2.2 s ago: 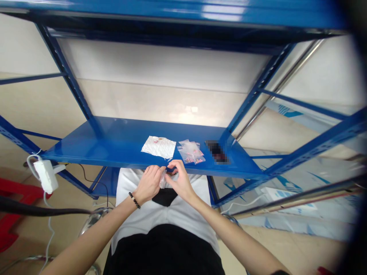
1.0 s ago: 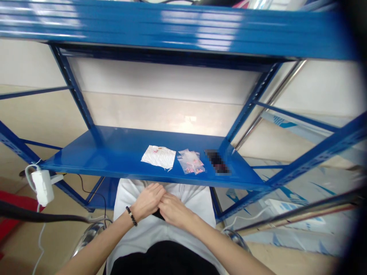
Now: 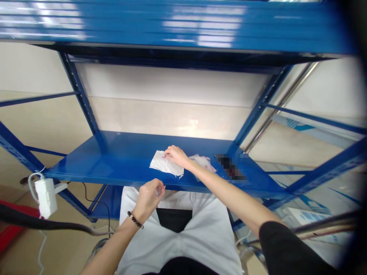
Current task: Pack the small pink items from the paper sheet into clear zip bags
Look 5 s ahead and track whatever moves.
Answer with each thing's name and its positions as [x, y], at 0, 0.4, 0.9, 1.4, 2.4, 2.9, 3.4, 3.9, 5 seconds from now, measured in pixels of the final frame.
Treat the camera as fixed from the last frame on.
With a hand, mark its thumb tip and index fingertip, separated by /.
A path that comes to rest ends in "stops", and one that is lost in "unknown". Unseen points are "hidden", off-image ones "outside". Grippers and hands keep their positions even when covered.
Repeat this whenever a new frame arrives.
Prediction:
small clear zip bag: [159, 190] [162, 195] [164, 197] [157, 187] [169, 203] [169, 202] [170, 219] [166, 214] [162, 203]
left hand: [163, 187]/[163, 188] [164, 190]/[166, 192] [165, 192]/[167, 193] [164, 185]/[163, 186] [179, 207]/[176, 206] [183, 204]/[180, 201] [182, 206]/[180, 207] [176, 196]/[175, 200] [172, 193]/[171, 195]
right hand: [167, 156]/[165, 156] [164, 157]/[163, 158] [164, 156]/[163, 157] [163, 153]/[163, 155] [171, 200]/[170, 202] [173, 196]/[169, 194] [174, 195]/[170, 198] [169, 158]/[166, 157] [161, 153]/[157, 151]

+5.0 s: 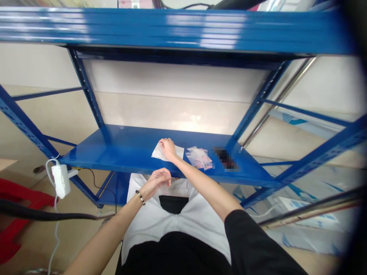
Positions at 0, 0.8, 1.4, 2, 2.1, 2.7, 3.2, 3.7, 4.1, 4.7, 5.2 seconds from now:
left hand: [170, 175]/[170, 178] [175, 176]/[172, 178] [175, 183]/[172, 182] [175, 177]/[173, 177] [175, 180]/[173, 179] [175, 182]/[172, 180] [174, 179]/[171, 180] [173, 174]/[171, 175] [178, 184]/[176, 183] [170, 170]/[169, 171] [178, 190]/[175, 184]
right hand: [162, 144]/[159, 143] [174, 160]/[170, 162] [169, 145]/[168, 146] [166, 145]/[166, 148] [167, 147]/[166, 149] [167, 146]/[166, 148] [163, 172]/[162, 173] [173, 150]/[171, 151] [173, 143]/[170, 143] [167, 140]/[168, 142] [173, 182]/[171, 184]

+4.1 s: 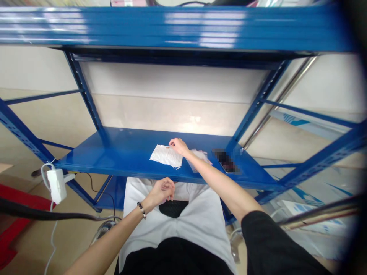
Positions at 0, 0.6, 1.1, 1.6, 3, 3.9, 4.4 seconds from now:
small clear zip bag: [166, 192] [159, 183] [167, 191] [179, 190] [174, 189] [174, 191] [176, 194]
left hand: [177, 188]/[175, 187] [168, 173]/[167, 174] [176, 195]/[174, 189] [182, 207]/[185, 200] [173, 181]/[171, 186] [172, 181]/[172, 187] [173, 182]/[174, 191]
right hand: [172, 145]/[169, 145] [166, 142]/[166, 144] [171, 187]/[169, 188] [185, 184]/[186, 180] [178, 181]/[181, 187] [178, 183]/[179, 188] [184, 181]/[184, 186]

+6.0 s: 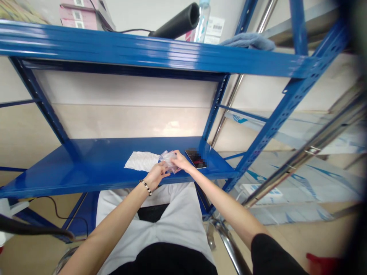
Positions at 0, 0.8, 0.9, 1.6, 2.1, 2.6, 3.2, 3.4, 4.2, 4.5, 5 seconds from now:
small clear zip bag: hidden [171, 159] [169, 158] [157, 181] [152, 191] [149, 189] [149, 192] [149, 194] [150, 193] [149, 197] [151, 194]
left hand: [168, 171]/[169, 163] [149, 178]/[152, 169] [152, 178]/[153, 169] [146, 185]/[150, 176] [149, 189]/[151, 192] [148, 190]/[148, 193] [150, 191]/[149, 196] [151, 192]/[150, 196] [152, 193]/[152, 197] [151, 197]/[151, 201] [145, 197]/[146, 199]
right hand: [171, 159]/[172, 154] [173, 158]/[172, 150] [172, 158]/[170, 151] [162, 173]/[159, 174] [154, 182]/[155, 185] [154, 188]/[153, 186] [151, 192]/[151, 195] [151, 193]/[151, 196] [150, 194]/[152, 196] [151, 197]/[151, 200] [156, 196]/[156, 193]

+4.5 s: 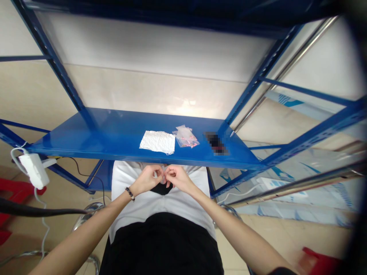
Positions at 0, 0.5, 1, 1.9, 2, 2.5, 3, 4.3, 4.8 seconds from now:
small clear zip bag: [163, 175] [165, 172] [165, 172] [166, 166] [166, 168] [164, 160] [155, 139] [156, 134] [160, 133]
left hand: [164, 175]/[164, 178] [158, 174]/[159, 176] [159, 175]/[160, 177] [157, 160]/[162, 165] [159, 163]/[162, 166] [157, 161]/[159, 163] [147, 138]/[147, 139] [157, 124]/[154, 134] [161, 123]/[160, 126]
right hand: [165, 175]/[165, 178] [170, 174]/[169, 172] [170, 173]/[165, 166] [172, 164]/[175, 149] [172, 165]/[176, 149] [181, 159]/[182, 148] [176, 135]/[176, 129] [166, 135]/[160, 129] [165, 136]/[160, 129]

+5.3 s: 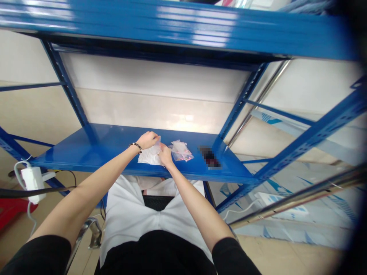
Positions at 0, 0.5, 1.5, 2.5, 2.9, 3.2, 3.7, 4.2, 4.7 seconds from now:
small clear zip bag: [158, 147] [159, 146] [146, 158] [150, 170] [151, 175] [150, 173] [127, 154] [122, 154] [126, 153]
left hand: [160, 137]/[157, 143] [160, 146]/[156, 147] [137, 154]/[139, 157] [150, 170]/[155, 167] [150, 172]/[155, 166] [148, 169]/[153, 163] [121, 155]/[124, 154] [122, 159]/[125, 155] [131, 164]/[134, 158]
right hand: [161, 151]/[155, 144] [161, 150]/[156, 145] [165, 151]/[162, 140] [150, 146]/[149, 147] [155, 146]/[154, 147] [157, 149]/[156, 149] [154, 159]/[153, 147] [179, 149]/[179, 143] [180, 140]/[180, 142]

